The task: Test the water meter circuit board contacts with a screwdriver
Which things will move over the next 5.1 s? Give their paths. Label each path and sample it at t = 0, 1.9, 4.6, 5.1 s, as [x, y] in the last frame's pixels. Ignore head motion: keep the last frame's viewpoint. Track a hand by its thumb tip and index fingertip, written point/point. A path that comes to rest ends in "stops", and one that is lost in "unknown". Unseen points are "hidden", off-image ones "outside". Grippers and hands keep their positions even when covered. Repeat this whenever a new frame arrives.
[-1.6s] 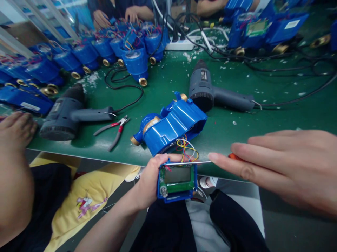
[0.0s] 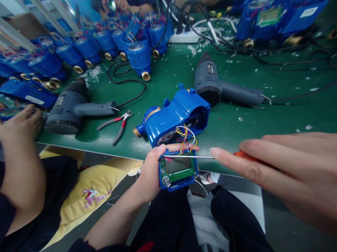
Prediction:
LCD circuit board in blue casing: [179, 170] [175, 179] [183, 178] [186, 176]
orange-handled screwdriver: [229, 157] [231, 145] [174, 169] [221, 126]
left hand: [171, 142]/[195, 149] [171, 149]/[193, 159] [175, 158]/[178, 158] [173, 147]/[195, 154]
right hand: [257, 173]/[219, 160] [263, 162]/[217, 153] [191, 169]/[187, 175] [218, 150]/[222, 156]

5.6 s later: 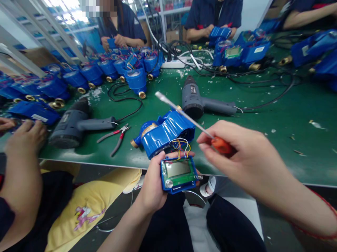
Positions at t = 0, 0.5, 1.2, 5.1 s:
LCD circuit board in blue casing: [179, 174] [174, 178] [173, 180] [173, 176]
orange-handled screwdriver: [205, 132] [164, 157] [160, 166] hidden
left hand: [168, 150]/[186, 153] [166, 165]/[166, 157] [171, 165]/[170, 161] [158, 157]/[182, 154]
right hand: [205, 145]/[203, 147] [170, 167]/[175, 169] [181, 164]/[174, 170] unknown

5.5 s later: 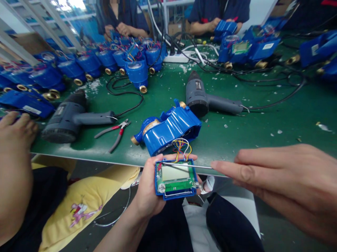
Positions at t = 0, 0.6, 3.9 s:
orange-handled screwdriver: [224, 169] [220, 155] hidden
right hand: [243, 174]/[215, 173] [234, 158]/[210, 157] unknown

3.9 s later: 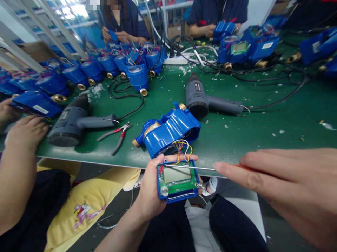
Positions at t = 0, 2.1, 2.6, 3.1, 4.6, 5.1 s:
orange-handled screwdriver: hidden hidden hidden [235, 168] hidden [229, 165]
left hand: [168, 153]/[196, 158] [164, 150]/[193, 148] [164, 151]/[193, 146] [174, 152]/[199, 156] [167, 148]/[196, 149] [172, 150]/[200, 157]

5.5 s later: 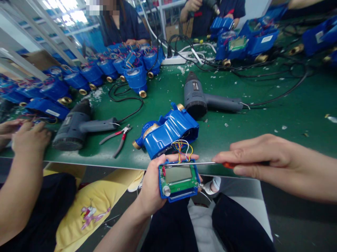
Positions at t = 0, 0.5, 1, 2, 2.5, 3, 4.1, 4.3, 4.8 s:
orange-handled screwdriver: [219, 163] [220, 162] [228, 169] [226, 164] [227, 164] [226, 160] [233, 166] [234, 168] [235, 183]
left hand: [171, 153]/[198, 158] [168, 152]/[198, 158] [169, 153]/[196, 155] [168, 151]/[198, 156] [167, 151]/[195, 157] [170, 150]/[198, 157] [167, 150]/[198, 159] [169, 151]/[198, 158] [168, 152]/[190, 156]
right hand: [230, 168]/[218, 177] [238, 167]/[214, 166] [250, 173]/[217, 170] [249, 171]/[217, 166] [242, 181]/[222, 160] [243, 164]/[216, 159] unknown

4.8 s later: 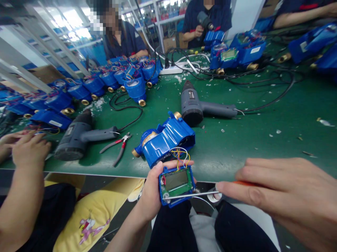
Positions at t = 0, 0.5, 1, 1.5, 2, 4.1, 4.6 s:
LCD circuit board in blue casing: [177, 185] [173, 186] [182, 183] [180, 185] [178, 187] [181, 183] [189, 179]
orange-handled screwdriver: [229, 189] [247, 146] [260, 138] [265, 141] stops
left hand: [166, 160]/[188, 163] [166, 158]/[195, 168] [172, 157]/[198, 162] unknown
right hand: [249, 193]/[218, 186] [265, 160]/[245, 143] [246, 144]/[245, 142] [174, 178]/[174, 182] [172, 162]/[176, 172] [229, 172]/[230, 169] unknown

